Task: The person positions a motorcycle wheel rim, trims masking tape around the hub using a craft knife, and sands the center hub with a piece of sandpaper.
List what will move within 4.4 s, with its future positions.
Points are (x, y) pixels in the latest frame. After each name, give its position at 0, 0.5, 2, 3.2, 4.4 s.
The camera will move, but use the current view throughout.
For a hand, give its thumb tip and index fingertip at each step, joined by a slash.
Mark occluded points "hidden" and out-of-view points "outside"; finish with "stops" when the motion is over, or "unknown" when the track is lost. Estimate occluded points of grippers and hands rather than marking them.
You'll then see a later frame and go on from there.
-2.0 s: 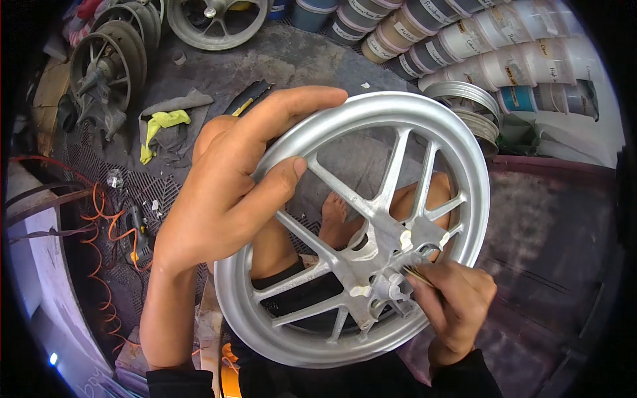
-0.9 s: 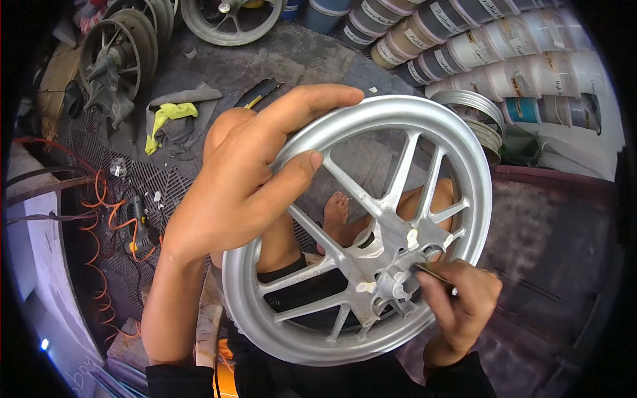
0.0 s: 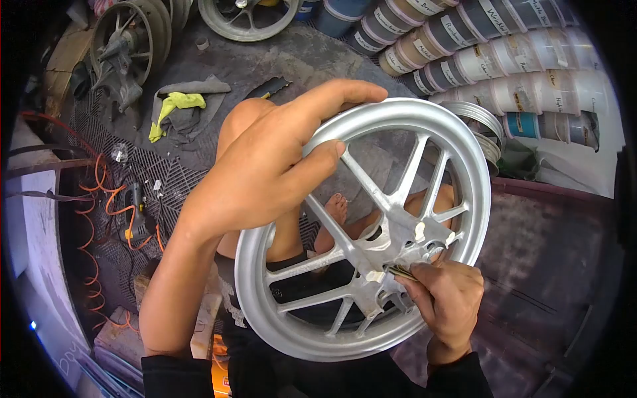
silver motorcycle wheel rim: (375, 239) (371, 244) (413, 264) (369, 224) (370, 221)
folded piece of sandpaper: (401, 272) (406, 278) (495, 287) (410, 281) (443, 264)
left hand: (337, 149)/(374, 97) (336, 148)/(373, 96) (356, 168)/(391, 120) (305, 281)/(305, 258) (323, 305)/(286, 287)
right hand: (402, 283)/(417, 273) (416, 289)/(421, 278) (495, 287)/(495, 283) (410, 275)/(412, 261) (431, 269)/(435, 248)

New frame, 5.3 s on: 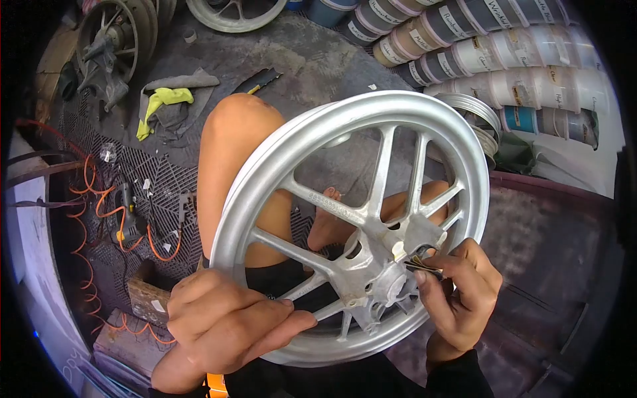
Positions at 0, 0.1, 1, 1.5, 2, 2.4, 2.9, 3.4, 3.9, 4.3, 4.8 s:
folded piece of sandpaper: (424, 266) (436, 270) (404, 283) (422, 291) (404, 282) (444, 281) (420, 282) (428, 290) (421, 283) (420, 286) (494, 284)
left hand: (311, 319)/(275, 308) (311, 319)/(275, 308) (308, 319)/(275, 310) (308, 320)/(273, 311) (311, 320)/(274, 310) (310, 321)/(273, 311) (308, 321)/(272, 312) (309, 322)/(272, 313) (308, 320)/(271, 314) (309, 317)/(274, 312) (378, 320)/(399, 283)
right hand: (426, 275)/(433, 261) (427, 276)/(433, 263) (419, 281)/(423, 273) (421, 288)/(424, 279) (418, 284)/(419, 273) (438, 272)/(446, 264) (405, 283)/(429, 282) (411, 285)/(434, 288) (407, 282)/(431, 284) (406, 284)/(431, 283) (484, 286)/(498, 290)

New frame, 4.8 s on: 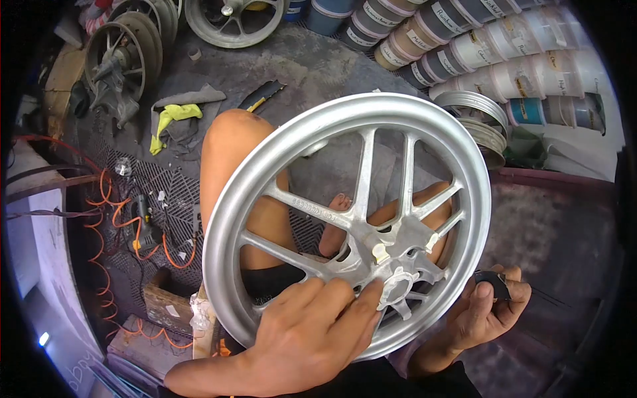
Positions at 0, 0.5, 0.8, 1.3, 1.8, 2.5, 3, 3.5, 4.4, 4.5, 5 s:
silver motorcycle wheel rim: (359, 237) (385, 233) (392, 234) (401, 236) (402, 235) (358, 247) (361, 245) (365, 241) (369, 236) stops
folded piece of sandpaper: (492, 285) (498, 286) (498, 283) (501, 284) (469, 287) (392, 310) (405, 304) (408, 297) (407, 293) (396, 301) (406, 290)
left hand: (364, 319)/(381, 281) (376, 308)/(398, 276) (379, 295)/(388, 272) (386, 277)/(392, 272) (295, 250)/(282, 227) (271, 243)/(266, 224) (271, 241)/(264, 224) (269, 240)/(264, 224) stops
right hand: (479, 286)/(497, 290) (491, 284)/(502, 289) (490, 282)/(502, 285) (492, 284)/(510, 281) (457, 292)/(471, 282) (388, 305)/(395, 289) (388, 305)/(396, 286) (391, 303)/(398, 281) (387, 305)/(399, 279) (386, 304)/(397, 281) (395, 293)/(411, 275)

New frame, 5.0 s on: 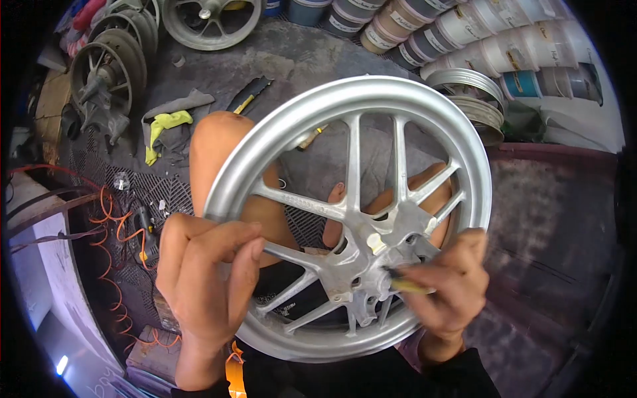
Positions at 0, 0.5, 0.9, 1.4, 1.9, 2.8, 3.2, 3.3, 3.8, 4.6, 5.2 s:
silver motorcycle wheel rim: (358, 231) (359, 232) (358, 232) (360, 230) (361, 231) (361, 232) (355, 238) (357, 240) (353, 248) (349, 252) (355, 250)
folded piece of sandpaper: (405, 282) (402, 287) (422, 275) (417, 277) (415, 277) (389, 284) (411, 282) (383, 292) (378, 305) (409, 299) (370, 316)
right hand: (394, 285)/(409, 265) (390, 295)/(399, 271) (401, 288)/(417, 265) (400, 292)/(412, 265) (396, 295)/(409, 265) (393, 296)/(402, 268) (397, 296)/(407, 274) (388, 302)/(396, 280) (390, 323)/(391, 290) (404, 321)/(404, 292) (392, 315)/(388, 297)

